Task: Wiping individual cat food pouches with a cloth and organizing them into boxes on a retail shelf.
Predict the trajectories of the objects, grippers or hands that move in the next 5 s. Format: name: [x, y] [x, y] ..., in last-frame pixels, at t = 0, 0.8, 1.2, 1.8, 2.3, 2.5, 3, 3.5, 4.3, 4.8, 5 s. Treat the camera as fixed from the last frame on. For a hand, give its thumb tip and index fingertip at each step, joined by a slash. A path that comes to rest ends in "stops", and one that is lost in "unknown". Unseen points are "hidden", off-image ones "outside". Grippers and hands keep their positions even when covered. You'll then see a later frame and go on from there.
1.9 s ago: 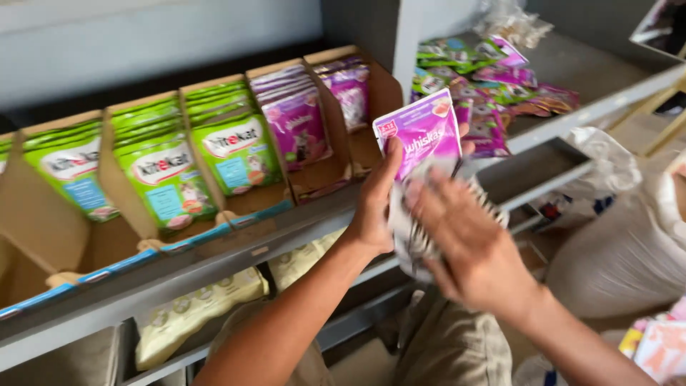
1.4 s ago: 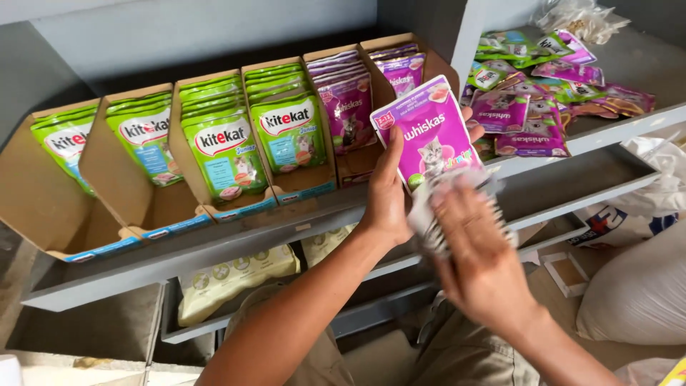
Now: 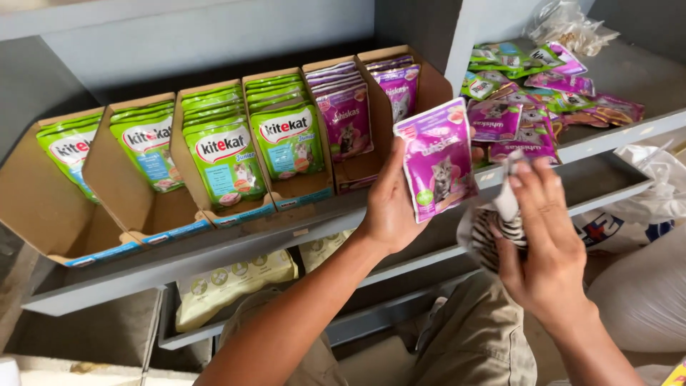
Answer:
purple Whiskas pouch: [436, 160] [424, 173] [482, 140] [517, 168] [438, 146] [443, 156] [397, 164] [398, 167] [401, 171] [398, 158] [400, 156]
black-and-white striped cloth: [497, 220] [446, 181] [470, 187] [516, 199] [439, 209] [472, 208] [533, 176] [419, 190] [422, 186] [416, 201] [412, 207]
left hand: [402, 140]/[459, 125] [367, 152]/[453, 144] [401, 142]/[475, 150] [451, 149]/[533, 151] [380, 160]/[456, 146] [411, 167]/[372, 106] [363, 158]/[397, 137] [355, 166]/[417, 158] [356, 166]/[426, 157] [375, 172]/[415, 162] [373, 171]/[409, 157]
right hand: [492, 232]/[503, 178] [426, 193]/[441, 135] [447, 199]/[469, 142] [499, 211]/[514, 156] [425, 216]/[451, 161] [460, 205]/[460, 204] [541, 197]/[567, 147] [403, 205]/[409, 158] [407, 198]/[423, 141] [407, 220]/[413, 168] [400, 225]/[404, 174]

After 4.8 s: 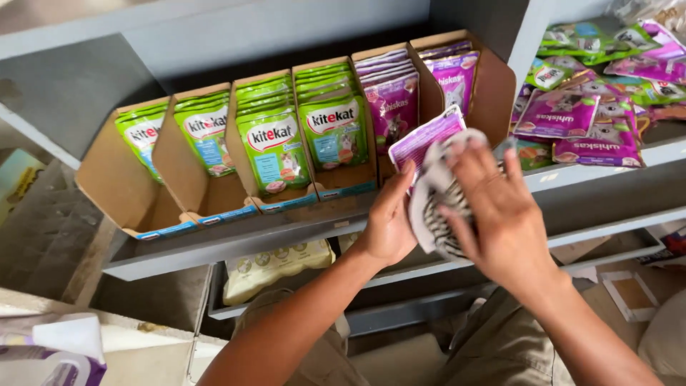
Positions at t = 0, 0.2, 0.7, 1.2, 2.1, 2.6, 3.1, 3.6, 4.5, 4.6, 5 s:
purple Whiskas pouch: [431, 150] [434, 148] [456, 142] [427, 138] [418, 143] [433, 137] [463, 134] [516, 149] [491, 130] [486, 134] [473, 112]
black-and-white striped cloth: [448, 198] [443, 204] [449, 184] [447, 212] [458, 204] [460, 219] [483, 203] [506, 203] [504, 202] [508, 199] [576, 146]
left hand: [405, 165]/[451, 155] [404, 164]/[444, 149] [415, 158]/[462, 150] [399, 146]/[439, 124] [391, 139]/[435, 109] [390, 133]/[453, 109] [429, 130]/[485, 132] [440, 143]/[534, 157] [459, 154]/[456, 86] [463, 157]/[456, 85] [443, 97]/[455, 83]
right hand: [437, 217]/[446, 163] [430, 222]/[436, 168] [438, 213]/[436, 163] [431, 232]/[431, 178] [447, 231]/[448, 179] [454, 246]/[446, 190] [470, 245]/[447, 196] [489, 220]/[496, 167] [486, 191]/[488, 175] [496, 186]/[493, 173] [558, 156]/[550, 145]

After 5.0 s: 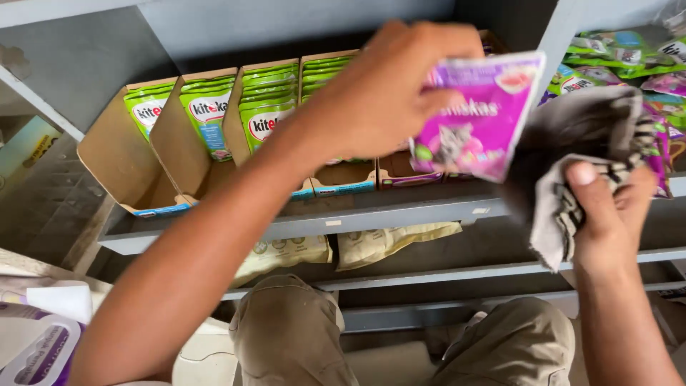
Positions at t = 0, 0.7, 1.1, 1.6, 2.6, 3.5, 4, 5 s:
purple Whiskas pouch: [475, 118] [409, 75] [404, 110] [401, 112] [401, 110] [398, 111] [399, 109] [395, 104]
black-and-white striped cloth: [584, 166] [455, 197] [458, 192] [460, 195] [460, 195] [461, 194] [464, 196] [454, 190]
left hand: [446, 100]/[459, 86] [400, 58]/[388, 48] [380, 78]/[381, 80] [416, 148]/[410, 157] [418, 152]/[420, 136] [413, 163]/[409, 154] [415, 155]/[412, 152] [415, 157]/[417, 146]
right hand: [565, 175]/[558, 163] [427, 203]/[443, 159] [429, 199]/[443, 154] [433, 201]/[445, 159] [430, 198]/[445, 157] stops

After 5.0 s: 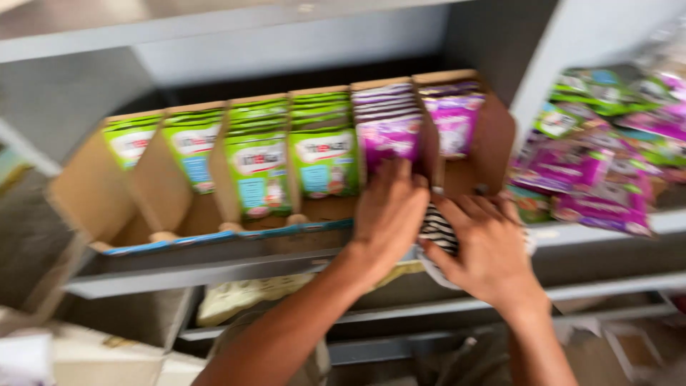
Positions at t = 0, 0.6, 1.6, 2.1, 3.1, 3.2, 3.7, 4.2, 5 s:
black-and-white striped cloth: [450, 234] [475, 351] [469, 351] [464, 349] [406, 219] [409, 220] [411, 240] [389, 227] [398, 212]
purple Whiskas pouch: [557, 164] [557, 164] [579, 166] [538, 106] [385, 172] [388, 174] [422, 190] [406, 174] [389, 187]
left hand: [410, 197]/[411, 186] [556, 176]/[583, 172] [580, 139]/[618, 133] [503, 149]/[492, 110] [345, 196]/[393, 179] [332, 186]/[395, 171] [341, 190]/[422, 185] [324, 188]/[398, 183] [321, 186]/[407, 170]
right hand: [428, 243]/[441, 196] [464, 354]/[456, 338] [457, 341]/[453, 343] [459, 328]/[448, 330] [374, 265]/[378, 196] [374, 263]/[381, 193] [376, 283]/[382, 206] [359, 261]/[372, 191] [365, 242]/[385, 171]

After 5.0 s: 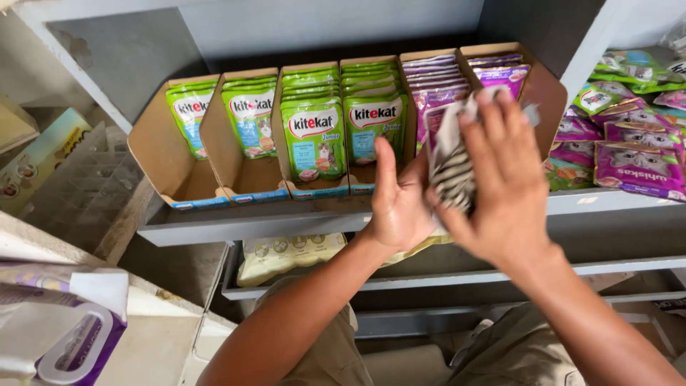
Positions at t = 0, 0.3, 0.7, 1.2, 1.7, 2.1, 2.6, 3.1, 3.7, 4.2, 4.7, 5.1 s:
black-and-white striped cloth: [463, 161] [467, 155] [450, 176] [456, 174] [468, 163] [448, 188] [447, 179] [464, 173] [465, 192] [494, 187] [504, 181] [475, 205]
purple Whiskas pouch: [445, 145] [447, 140] [472, 138] [461, 125] [448, 142] [462, 128] [451, 126] [443, 138] [476, 128] [494, 138] [471, 145] [478, 138]
left hand: [379, 142]/[465, 127] [379, 141]/[468, 122] [388, 147]/[454, 126] [371, 142]/[458, 128] [364, 138]/[454, 116] [377, 140]/[464, 134] [371, 139]/[448, 131] [365, 133]/[451, 127] [396, 132]/[468, 145] [425, 132]/[502, 131] [442, 139]/[465, 117] [431, 129]/[501, 123]
right hand: [427, 192]/[453, 121] [437, 197]/[452, 123] [419, 220]/[427, 143] [430, 204]/[449, 130] [439, 197]/[462, 123] [424, 223]/[435, 149] [430, 206]/[448, 129] [449, 209]/[458, 137] [449, 218]/[460, 144] [470, 217]/[490, 146] [479, 222]/[495, 147] [460, 237]/[460, 164]

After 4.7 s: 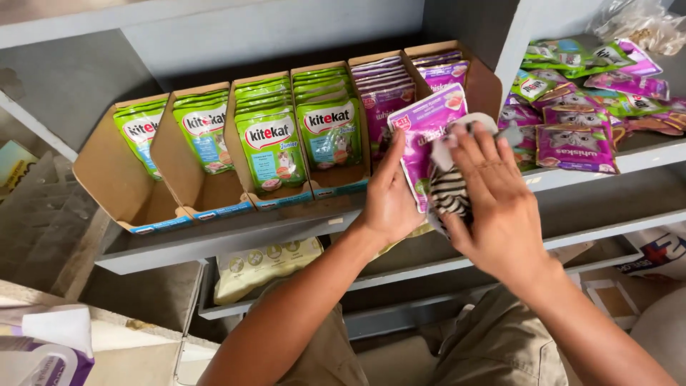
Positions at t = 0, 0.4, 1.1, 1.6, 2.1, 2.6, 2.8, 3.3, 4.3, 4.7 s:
black-and-white striped cloth: [461, 177] [437, 202] [447, 176] [449, 182] [432, 203] [431, 199] [432, 208] [445, 194] [435, 203] [457, 188]
purple Whiskas pouch: [431, 145] [434, 138] [414, 141] [394, 135] [401, 133] [398, 129] [401, 124] [400, 134] stops
left hand: [401, 141]/[423, 118] [389, 133]/[455, 123] [395, 140]/[437, 120] [363, 121]/[424, 96] [368, 125]/[422, 100] [362, 122]/[410, 100] [366, 119]/[424, 95] [368, 126]/[423, 101] [372, 123]/[431, 101] [371, 122]/[425, 98]
right hand: [443, 218]/[448, 145] [427, 234]/[419, 165] [429, 217]/[437, 152] [439, 229]/[432, 162] [433, 244]/[416, 183] [436, 237]/[417, 175] [445, 241]/[421, 182] [439, 238]/[428, 176] [441, 246]/[421, 184] [464, 224]/[448, 164]

